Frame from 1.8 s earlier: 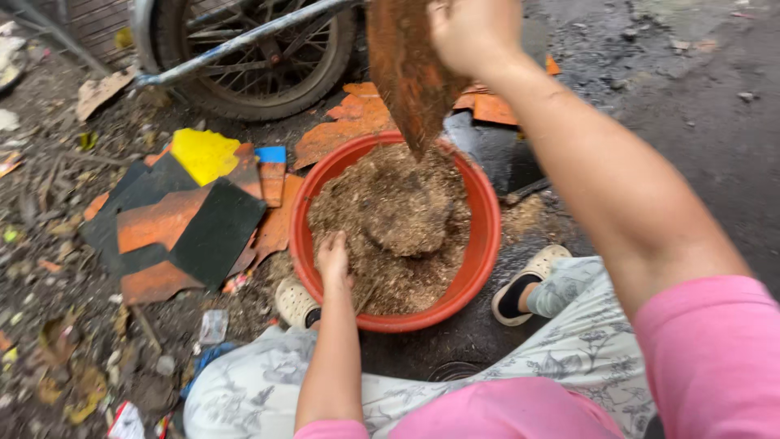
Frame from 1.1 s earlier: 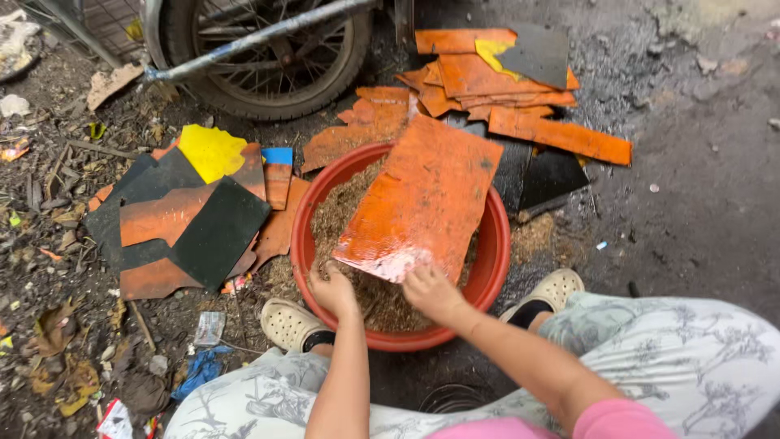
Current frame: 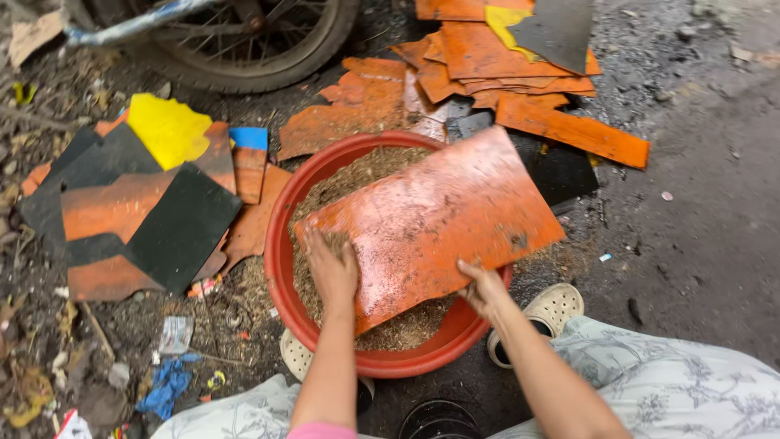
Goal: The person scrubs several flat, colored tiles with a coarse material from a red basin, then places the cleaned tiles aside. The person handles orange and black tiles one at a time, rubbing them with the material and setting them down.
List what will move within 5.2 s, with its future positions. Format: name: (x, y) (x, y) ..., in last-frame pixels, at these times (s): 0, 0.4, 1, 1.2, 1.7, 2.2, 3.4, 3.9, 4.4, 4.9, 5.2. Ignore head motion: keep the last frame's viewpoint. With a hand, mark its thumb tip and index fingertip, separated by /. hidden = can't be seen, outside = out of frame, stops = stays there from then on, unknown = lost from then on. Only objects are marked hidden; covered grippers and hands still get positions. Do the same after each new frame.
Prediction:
large orange rectangular tile: (427, 227) (435, 232) (428, 243) (426, 240) (424, 236) (418, 242) (443, 221) (441, 220) (444, 220) (446, 223) (419, 239)
left hand: (349, 244)/(330, 231) (413, 237)/(409, 223) (420, 198)/(423, 191) (373, 175)/(381, 177) (356, 186)/(338, 176) (339, 240)/(333, 223) (400, 261)/(389, 244) (382, 263)/(380, 256) (376, 263)/(358, 249) (390, 261)/(377, 242) (378, 269)/(354, 250)
right hand: (460, 259)/(456, 256) (459, 271)/(456, 268) (447, 284)/(446, 281) (443, 285)/(442, 281) (449, 280)/(442, 281) (465, 274)/(458, 282) (517, 249)/(505, 241) (519, 253)/(508, 246) (518, 254)/(507, 248) (519, 264)/(502, 258) (497, 271)/(484, 264)

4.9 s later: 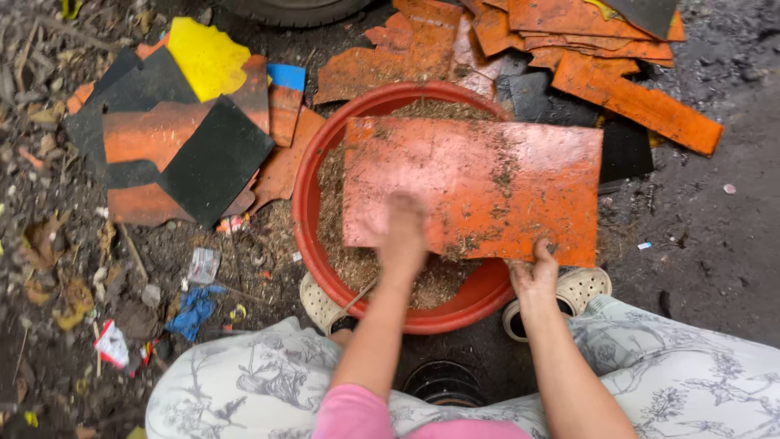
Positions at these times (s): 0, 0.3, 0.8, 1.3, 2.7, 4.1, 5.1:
large orange rectangular tile: (472, 189) (442, 203) (450, 197) (434, 188) (421, 181) (415, 200) (439, 203)
left hand: (410, 222)/(399, 202) (397, 228)/(374, 207) (390, 217)/(371, 193) (392, 223)/(368, 198) (405, 216)/(387, 188) (398, 224)/(385, 198) (427, 247)/(396, 206)
right hand: (543, 239)/(526, 231) (519, 244)/(506, 235) (504, 264)/(499, 280) (434, 201)/(450, 172) (516, 212)/(544, 189) (431, 304)/(434, 298) (415, 292)/(437, 262)

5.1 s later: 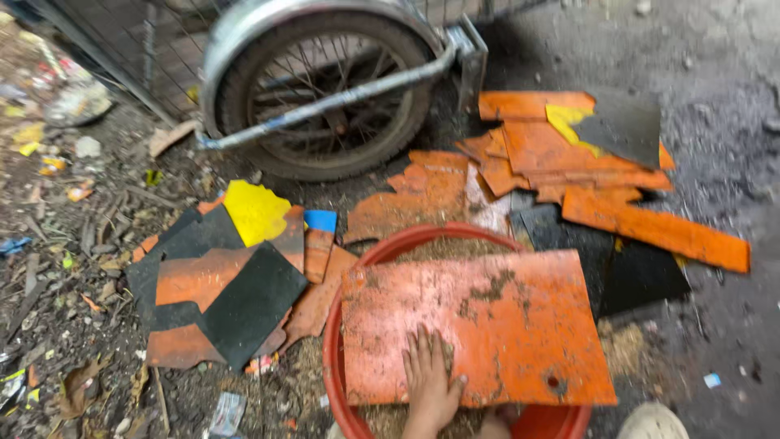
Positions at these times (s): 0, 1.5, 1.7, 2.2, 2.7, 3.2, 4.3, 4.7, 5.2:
large orange rectangular tile: (473, 330) (442, 339) (442, 339) (445, 334) (447, 329) (448, 327) (449, 328) (446, 327) (445, 335)
handful of brown sawdust: hidden (462, 338) (463, 353) (435, 329) (441, 314) (443, 315) (444, 335) stops
left hand: (464, 378)/(431, 333) (431, 350)/(410, 323) (440, 361)/(419, 329) (460, 389)/(437, 330) (460, 385)/(445, 339) stops
right hand: (454, 433)/(476, 397) (472, 324)/(480, 300) (490, 330)/(497, 298) (446, 340)/(440, 312) (449, 301)/(446, 291) (448, 319)/(441, 291) (482, 378)/(490, 358) (496, 297)/(517, 278) (487, 279)/(506, 259)

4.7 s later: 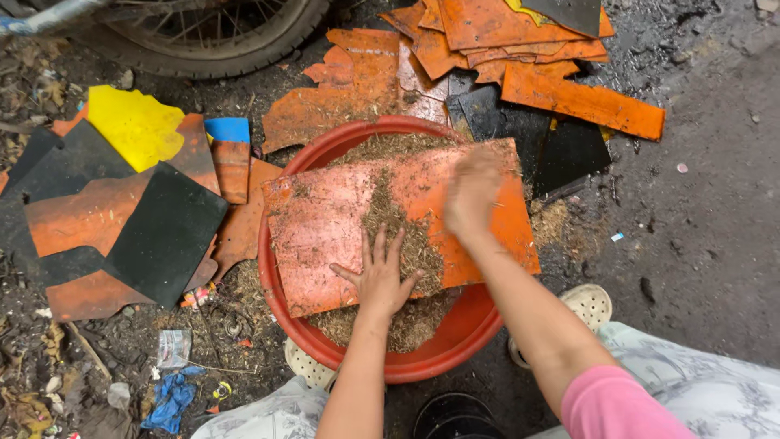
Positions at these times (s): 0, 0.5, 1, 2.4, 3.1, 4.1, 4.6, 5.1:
large orange rectangular tile: (401, 227) (401, 236) (401, 234) (392, 231) (403, 244) (403, 229) stops
right hand: (451, 186)/(473, 162) (441, 167)/(461, 141) (469, 174)/(490, 147) (480, 262)/(502, 233) (441, 201)/(448, 186) (401, 206)/(414, 179) (432, 261)/(444, 221) (433, 282)/(445, 246)

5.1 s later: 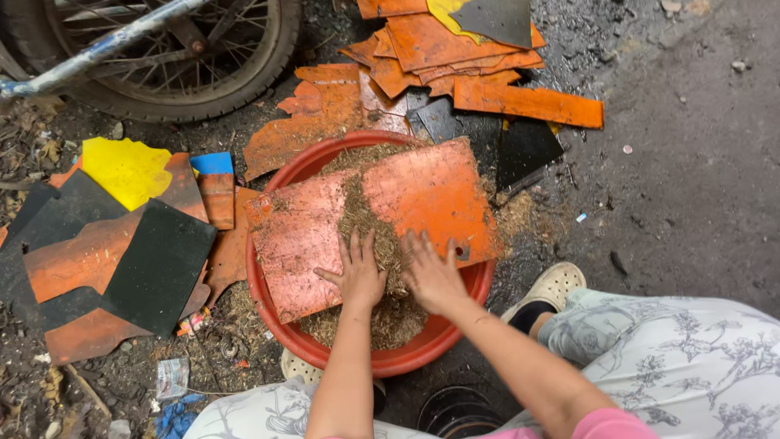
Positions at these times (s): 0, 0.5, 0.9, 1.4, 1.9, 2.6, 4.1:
right hand: (406, 267)/(412, 234) (408, 252)/(418, 225) (426, 191)/(439, 152) (421, 154)/(432, 121) (435, 219)/(444, 183) (414, 217)/(441, 182) (426, 160)/(449, 124)

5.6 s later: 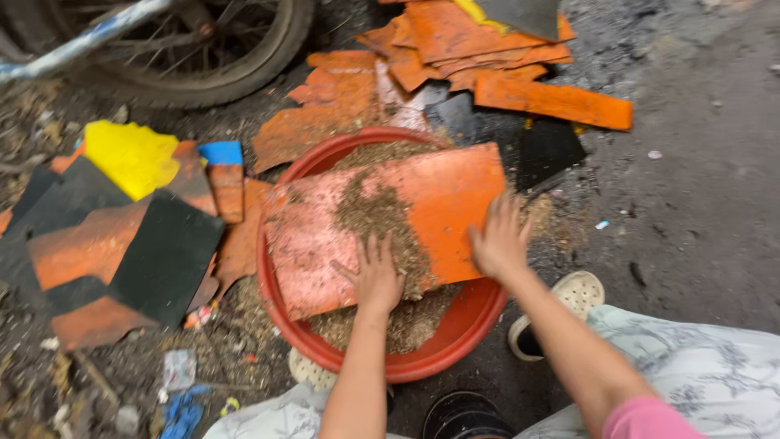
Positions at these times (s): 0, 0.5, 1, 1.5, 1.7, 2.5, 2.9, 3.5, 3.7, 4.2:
large orange rectangular tile: (388, 229) (398, 224) (391, 220) (396, 240) (401, 221) (468, 217) (461, 210) (470, 208) (462, 200) (461, 211)
handful of brown sawdust: (380, 222) (380, 222) (380, 222) (376, 243) (358, 221) (343, 228) (376, 237) (448, 247) (334, 218) (450, 224)
left hand: (402, 279)/(386, 235) (403, 280)/(389, 235) (406, 273)/(384, 228) (462, 249)/(452, 223) (412, 245)/(402, 220) (384, 238)/(369, 219) (402, 239)/(402, 225) (466, 251)/(454, 224) (358, 224)/(348, 206) (469, 230)/(456, 204)
right hand: (467, 229)/(494, 197) (390, 196)/(399, 155) (455, 219)/(475, 182) (503, 245)/(502, 233) (505, 242)/(504, 228) (566, 267)/(569, 255) (565, 265)/(567, 253) (546, 272)/(556, 251) (537, 275)/(546, 253) (529, 269)/(542, 245)

